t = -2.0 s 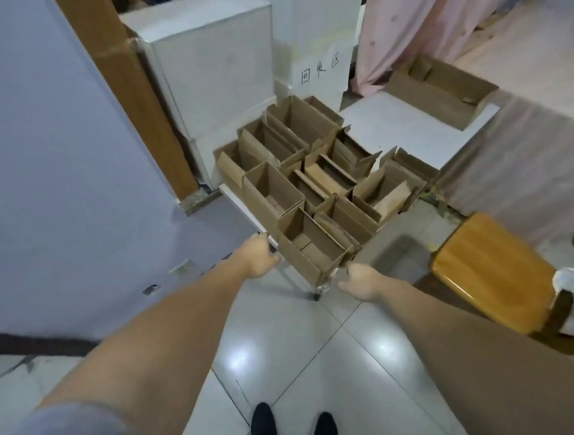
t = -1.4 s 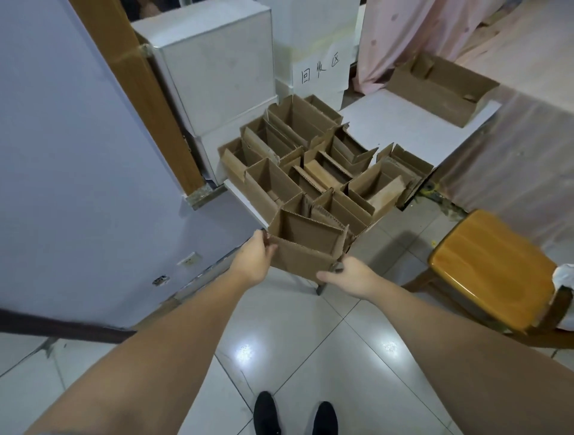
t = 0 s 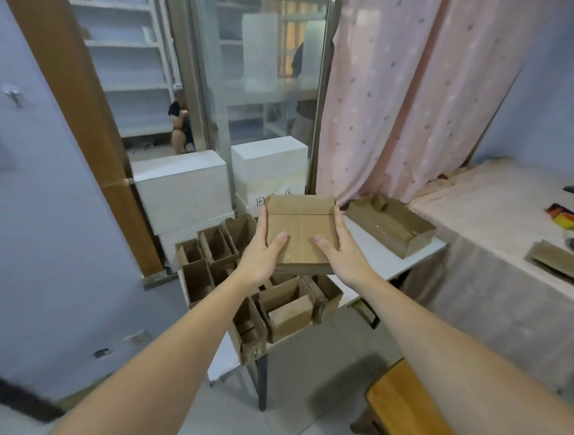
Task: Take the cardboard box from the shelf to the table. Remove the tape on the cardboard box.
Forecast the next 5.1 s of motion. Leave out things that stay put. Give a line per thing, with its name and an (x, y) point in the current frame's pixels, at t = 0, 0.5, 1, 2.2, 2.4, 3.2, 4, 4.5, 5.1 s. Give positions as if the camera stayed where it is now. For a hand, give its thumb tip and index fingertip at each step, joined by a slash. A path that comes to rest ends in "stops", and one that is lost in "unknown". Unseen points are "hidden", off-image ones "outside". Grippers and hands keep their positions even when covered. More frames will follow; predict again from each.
small brown cardboard box: (301, 233) (316, 189) (305, 175) (336, 185) (339, 183) (347, 196) (346, 204) (340, 203) (341, 206)
strip of clear tape: hidden hidden hidden hidden hidden hidden (344, 200) (336, 198) (333, 196)
left hand: (290, 229)/(263, 199) (308, 184)/(285, 167) (301, 172)/(282, 155) (335, 186)/(314, 177) (338, 186)/(316, 178) (351, 199)/(329, 199) (353, 216)/(329, 191) (347, 208)/(328, 197) (347, 199)/(326, 197)
right hand: (314, 231)/(334, 202) (327, 184)/(341, 163) (314, 173)/(319, 155) (344, 186)/(342, 169) (349, 184)/(347, 166) (363, 206)/(352, 184) (352, 191)/(344, 192) (346, 196)/(340, 194) (340, 198)/(332, 196)

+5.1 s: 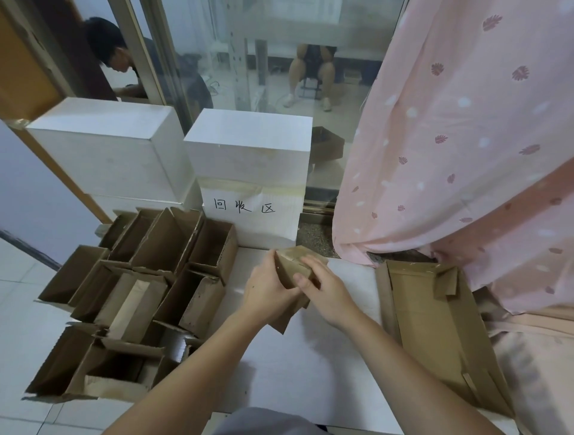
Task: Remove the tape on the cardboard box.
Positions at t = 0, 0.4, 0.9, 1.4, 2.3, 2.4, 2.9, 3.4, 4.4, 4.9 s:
small brown cardboard box: (294, 285) (302, 292) (313, 292) (316, 291) (307, 288) (305, 287) (300, 285) (300, 285) (298, 282) (295, 260)
strip of clear tape: (292, 261) (307, 266) (315, 262) (313, 257) (306, 255) (303, 255) (299, 259) (297, 255) (297, 262) (290, 252)
left hand: (309, 282)/(284, 255) (310, 285)/(298, 244) (324, 293)/(293, 245) (322, 291)/(302, 238) (326, 302)/(294, 241) (325, 299)/(290, 240) (316, 300)/(288, 241) (319, 299)/(287, 242) (310, 301)/(290, 253) (307, 284)/(283, 241)
right hand: (295, 275)/(299, 257) (310, 286)/(314, 261) (308, 276)/(313, 251) (313, 260)/(318, 255) (318, 253)/(313, 255) (311, 254)/(308, 255) (297, 266)/(294, 257) (300, 261)/(298, 260) (307, 254)/(302, 257) (285, 257)/(280, 246)

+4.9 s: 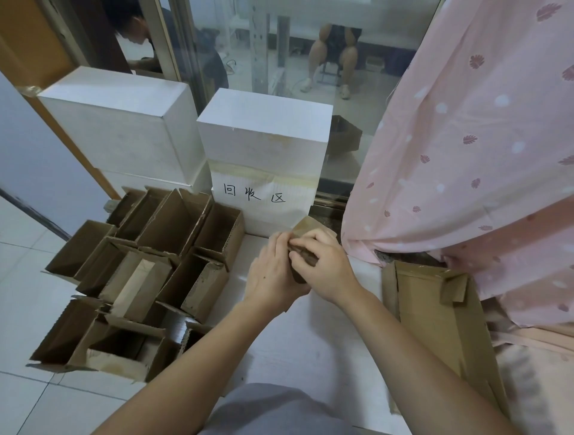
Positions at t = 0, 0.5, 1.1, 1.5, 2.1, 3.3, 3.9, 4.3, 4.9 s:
small brown cardboard box: (303, 256) (299, 255) (297, 251) (297, 255) (305, 267) (305, 276) (306, 291) (305, 289) (307, 296)
strip of clear tape: (299, 247) (295, 242) (297, 236) (293, 242) (307, 254) (308, 262) (302, 279) (304, 280) (315, 283)
left hand: (313, 281)/(292, 234) (311, 274)/(289, 230) (312, 272)/(286, 227) (306, 279)/(288, 232) (308, 297)/(297, 245) (307, 304)/(296, 254) (307, 323)/(303, 268) (304, 322)/(293, 270) (306, 333)/(294, 278)
right hand: (293, 252)/(288, 240) (290, 253)/(286, 242) (306, 229)/(307, 234) (292, 243)/(286, 243) (312, 250)/(309, 256) (313, 259)/(314, 261) (305, 277)/(305, 277) (309, 276)/(304, 269) (326, 281)/(326, 283)

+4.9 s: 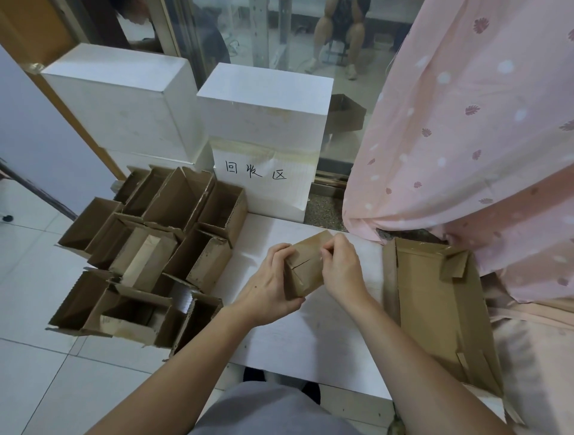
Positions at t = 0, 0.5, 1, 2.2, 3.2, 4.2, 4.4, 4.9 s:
small brown cardboard box: (306, 265) (304, 284) (309, 282) (300, 287) (297, 280) (357, 307) (357, 306) (342, 302)
strip of clear tape: (315, 254) (313, 272) (324, 274) (309, 268) (312, 276) (427, 309) (422, 313) hidden
left hand: (304, 300)/(294, 249) (306, 309)/(286, 265) (305, 314)/(289, 268) (305, 309)/(284, 265) (299, 308)/(276, 265) (347, 325)/(345, 282) (348, 324)/(344, 281) (336, 318)/(335, 271)
right hand: (326, 252)/(325, 254) (308, 279)/(307, 268) (321, 276)/(323, 278) (310, 270)/(313, 272) (305, 278)/(308, 268) (419, 310)/(423, 311) (418, 311)/(421, 304) (364, 299)/(356, 272)

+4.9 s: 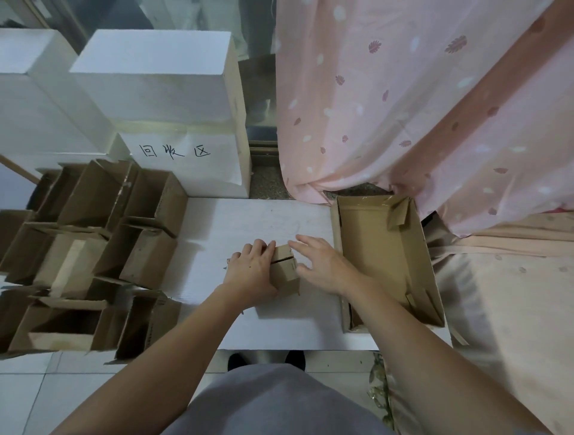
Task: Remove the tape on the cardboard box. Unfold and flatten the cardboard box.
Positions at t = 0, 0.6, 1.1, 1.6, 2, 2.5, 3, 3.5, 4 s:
small brown cardboard box: (283, 270) (255, 263) (250, 257) (246, 258) (245, 256) (244, 260) (238, 262) (237, 256) (240, 249)
left hand: (278, 286)/(273, 241) (250, 274)/(219, 240) (228, 246)/(216, 240) (239, 274)/(223, 246) (238, 277)/(218, 241) (236, 282)/(210, 251) (235, 295)/(206, 235) (238, 280)/(203, 220) (213, 259)/(204, 223)
right hand: (299, 263)/(291, 238) (269, 278)/(275, 240) (263, 244)/(283, 228) (255, 268)/(278, 228) (260, 274)/(280, 222) (259, 276)/(278, 242) (251, 289)/(263, 233) (246, 290)/(263, 222) (247, 258)/(270, 218)

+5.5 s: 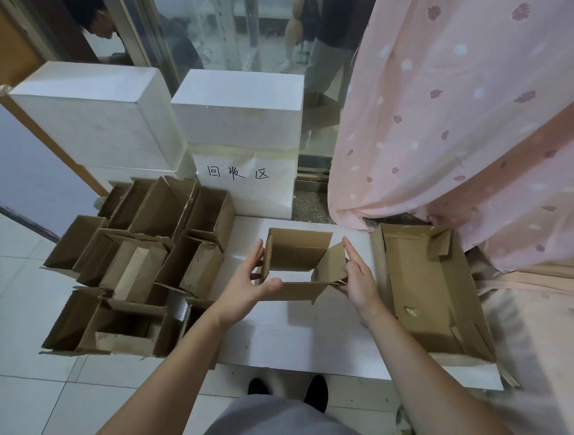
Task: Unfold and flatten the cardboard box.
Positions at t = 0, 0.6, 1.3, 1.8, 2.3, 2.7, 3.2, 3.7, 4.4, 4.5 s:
small brown cardboard box: (302, 265) (298, 268) (291, 259) (293, 268) (299, 265) (300, 278) (297, 300) (292, 272) (294, 241) (294, 241)
left hand: (284, 280)/(264, 237) (281, 273)/(265, 231) (273, 240)/(256, 218) (258, 245)/(251, 220) (277, 264)/(254, 220) (281, 278)/(263, 244) (285, 315)/(269, 289) (275, 290)/(283, 268) (280, 258)/(286, 239) (280, 256)/(286, 238)
right hand: (349, 265)/(341, 237) (344, 251)/(336, 244) (307, 263)/(323, 230) (317, 268)/(334, 237) (319, 266)/(335, 231) (319, 283)/(331, 256) (313, 310)/(315, 303) (311, 299)/(301, 274) (311, 266)/(303, 246) (311, 263)/(303, 247)

